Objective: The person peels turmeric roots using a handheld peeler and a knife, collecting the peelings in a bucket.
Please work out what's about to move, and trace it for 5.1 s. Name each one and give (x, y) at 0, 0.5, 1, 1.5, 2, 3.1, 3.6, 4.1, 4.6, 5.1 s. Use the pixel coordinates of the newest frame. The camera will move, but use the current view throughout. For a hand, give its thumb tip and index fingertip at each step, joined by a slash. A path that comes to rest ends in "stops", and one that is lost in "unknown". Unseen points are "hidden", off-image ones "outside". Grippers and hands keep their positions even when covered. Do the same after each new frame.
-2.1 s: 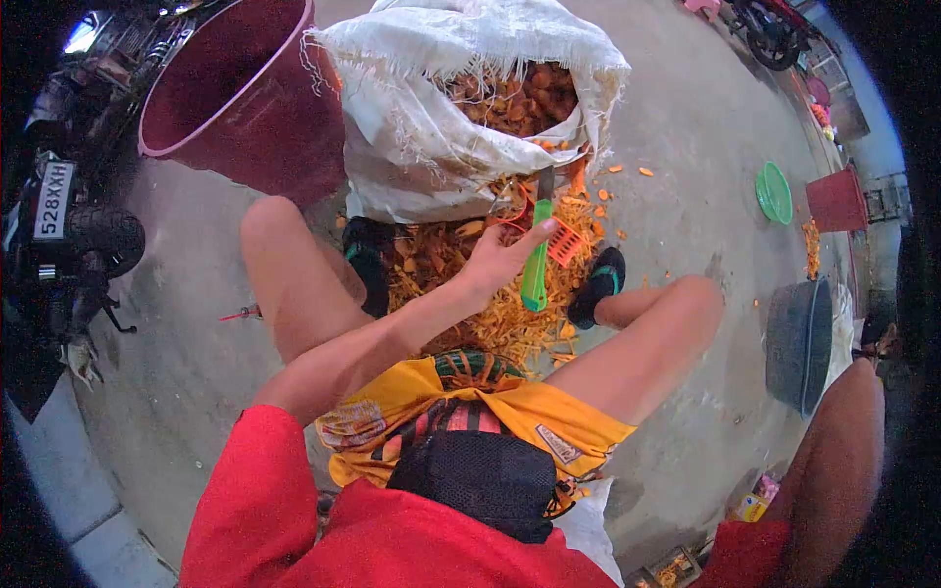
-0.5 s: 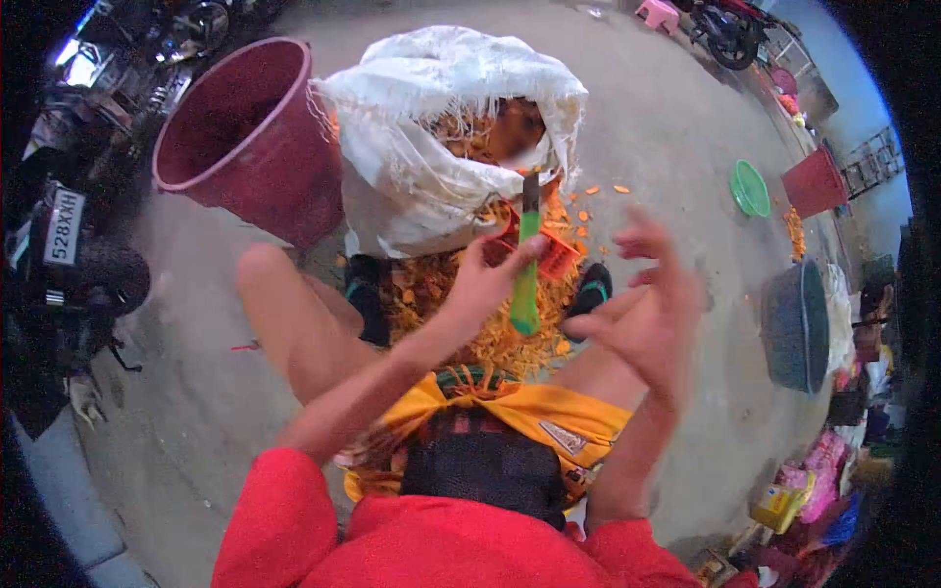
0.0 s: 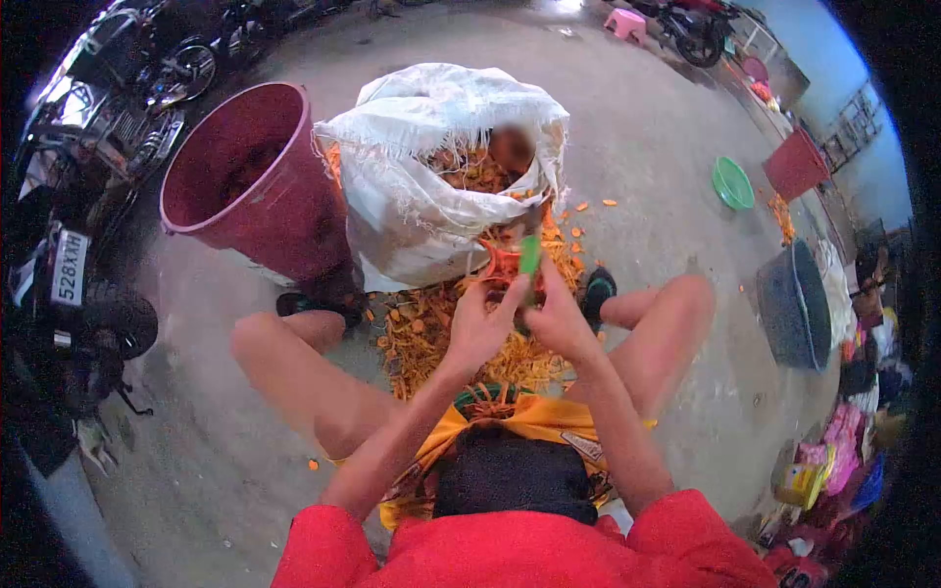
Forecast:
green-handled knife: (529, 253) (500, 122) (504, 54) (500, 70) (515, 69) (536, 94) (585, 140) (590, 154) (582, 167) (624, 158)
orange plastic peeler: (504, 265) (494, 141) (496, 55) (505, 77) (506, 68) (541, 106) (581, 153) (580, 168) (575, 171) (613, 169)
white woven sack of carrots: (438, 169) (451, 148) (451, 147) (453, 155) (450, 149) (456, 149) (457, 157) (454, 157) (447, 167) (453, 169)
left hand: (525, 283)/(518, 277) (402, 132)/(405, 111) (418, 88)/(411, 62) (419, 80)/(412, 91) (422, 60)/(413, 50) (435, 86)/(431, 85) (370, 155)/(369, 137) (379, 200)/(372, 180) (482, 233)/(481, 226) (471, 254)/(473, 236)
right hand: (515, 312)/(523, 250) (506, 141)/(501, 117) (488, 62)/(483, 52) (491, 80)/(491, 79) (496, 79)/(501, 76) (538, 109)/(536, 114) (567, 152)/(564, 158) (560, 163)/(563, 162) (559, 170)/(560, 172) (607, 172)/(614, 169)

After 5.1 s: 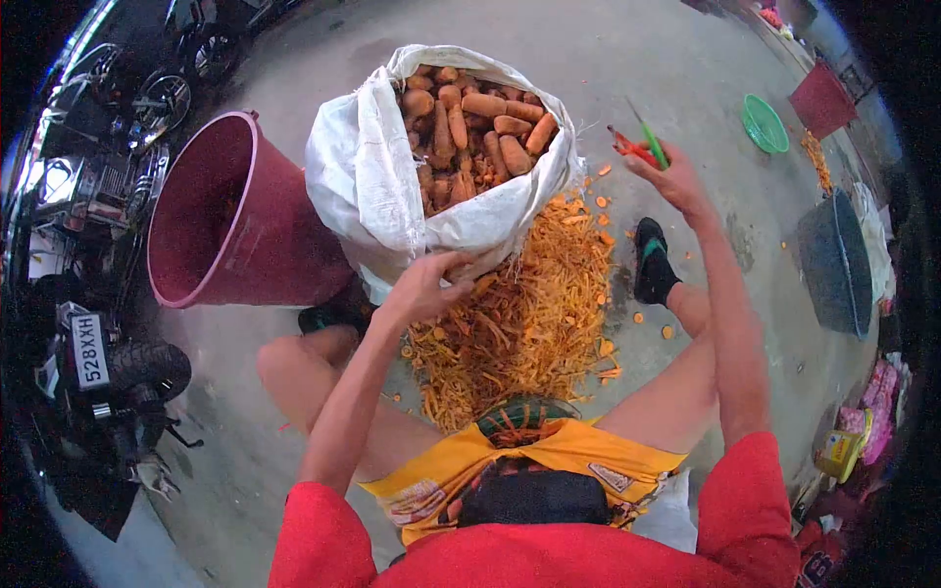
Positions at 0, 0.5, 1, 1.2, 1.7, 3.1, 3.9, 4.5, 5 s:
green-handled knife: (648, 135) (709, 141) (714, 150) (715, 149) (676, 136) (565, 229) (591, 220) (604, 209) (562, 245)
orange plastic peeler: (635, 150) (654, 142) (665, 134) (675, 150) (647, 172) (575, 272) (601, 263) (606, 262) (566, 292)
short thick carrot: (515, 154) (515, 154) (515, 154) (515, 154) (527, 151) (542, 203) (521, 234) (525, 243) (523, 249)
left hand: (469, 285)/(470, 258) (356, 222)/(303, 197) (497, 140)/(477, 129) (526, 151)/(499, 148) (526, 153)/(497, 146) (540, 227)/(534, 205) (522, 253)/(514, 232) (534, 273)/(520, 235) (529, 277)/(518, 236)
right hand: (627, 157)/(637, 148) (676, 145)/(676, 132) (691, 146)/(686, 129) (704, 144)/(691, 136) (674, 148)/(655, 152) (576, 249)/(579, 236) (602, 243)/(603, 231) (600, 228)/(613, 229) (555, 258)/(563, 255)

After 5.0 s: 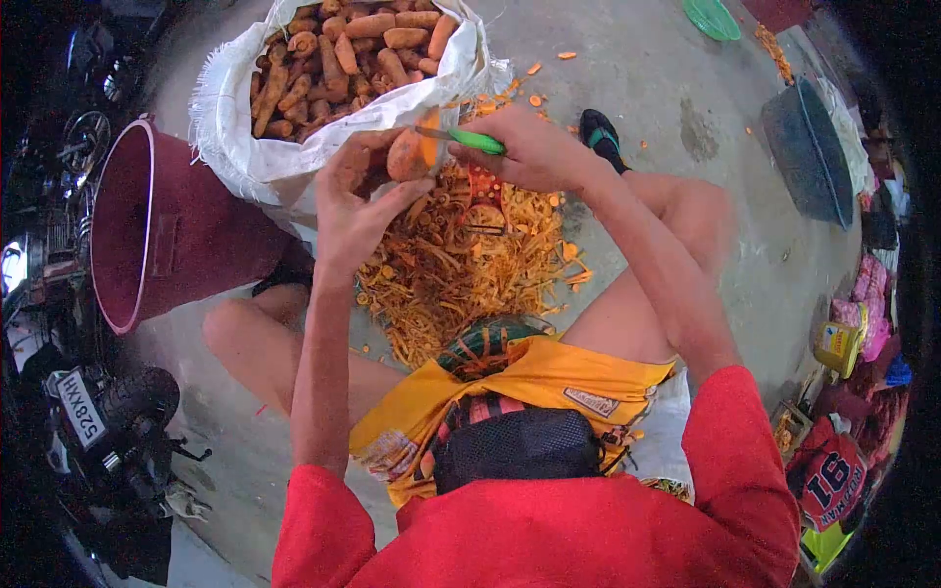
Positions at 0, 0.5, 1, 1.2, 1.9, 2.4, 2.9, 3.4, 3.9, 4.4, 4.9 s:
green-handled knife: (466, 140) (575, 33) (522, 37) (517, 26) (507, 20) (508, 8) outside (506, 18) outside outside (503, 12)
orange plastic peeler: (484, 193) (507, 88) (446, 112) (446, 103) (437, 92) (437, 79) (445, 59) (424, 105) (437, 73) (443, 55) (419, 100)
short thick carrot: (413, 153) (413, 160) (411, 158) (410, 171) (388, 166) (394, 165) (400, 186) (393, 163) (385, 168) (389, 186) (386, 170)
left hand: (427, 183)/(404, 141) (435, 204)/(412, 118) (439, 210)/(391, 118) (433, 229)/(402, 130) (399, 215)/(395, 130) (414, 221)/(389, 129) (415, 241)/(396, 147) (404, 210)/(372, 122) (411, 222)/(376, 128) (401, 246)/(382, 137) (402, 223)/(384, 131)
right hand: (457, 155)/(473, 152) (491, 71)/(506, 51) (428, 112)/(439, 66) (424, 102)/(432, 58) (414, 71)/(423, 47) (416, 59)/(429, 41) (421, 50)/(432, 30) (399, 102)/(412, 63) (411, 62)/(422, 33) (423, 47)/(436, 23) (397, 80)/(404, 44)

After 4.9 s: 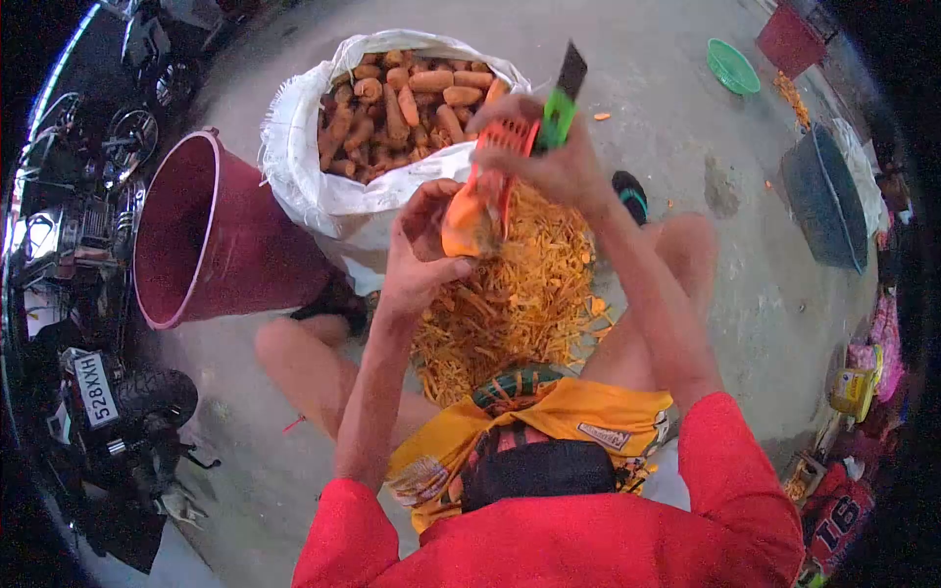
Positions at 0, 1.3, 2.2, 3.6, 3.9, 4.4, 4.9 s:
green-handled knife: (560, 103) (548, 145) (560, 133) (461, 220) (463, 198) (510, 162) (549, 115)
orange plastic peeler: (493, 169) (508, 162) (492, 162) (491, 258) (491, 247) (528, 217) (557, 168)
short thick carrot: (466, 222) (466, 228) (467, 231) (428, 206) (426, 199) (422, 209) (200, 237)
left hand: (473, 265)/(458, 188) (473, 278)/(465, 196) (470, 270)/(449, 192) (404, 198)/(428, 191) (406, 191)/(430, 191) (392, 193)/(418, 195) (237, 154)/(255, 133)
right hand: (477, 151)/(483, 121) (501, 107)/(509, 94) (495, 129)/(501, 116) (476, 230)/(474, 217) (483, 210)/(481, 199) (508, 183)/(530, 176) (542, 144)/(553, 133)

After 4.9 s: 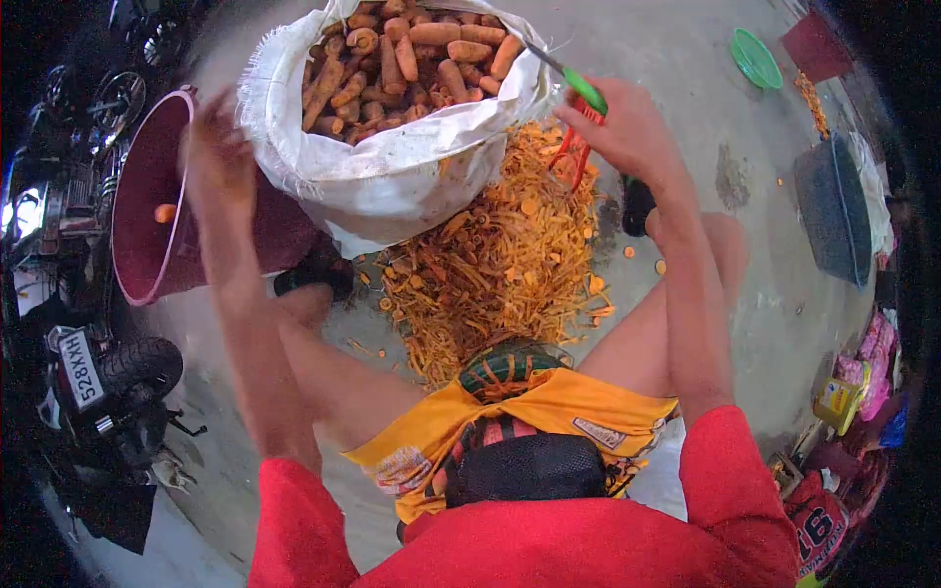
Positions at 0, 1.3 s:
green-handled knife: (573, 81) (506, 147)
orange plastic peeler: (576, 141) (523, 200)
left hand: (206, 116)/(227, 91) (468, 169)/(437, 153)
right hand: (563, 112)/(575, 101) (500, 179)/(506, 158)

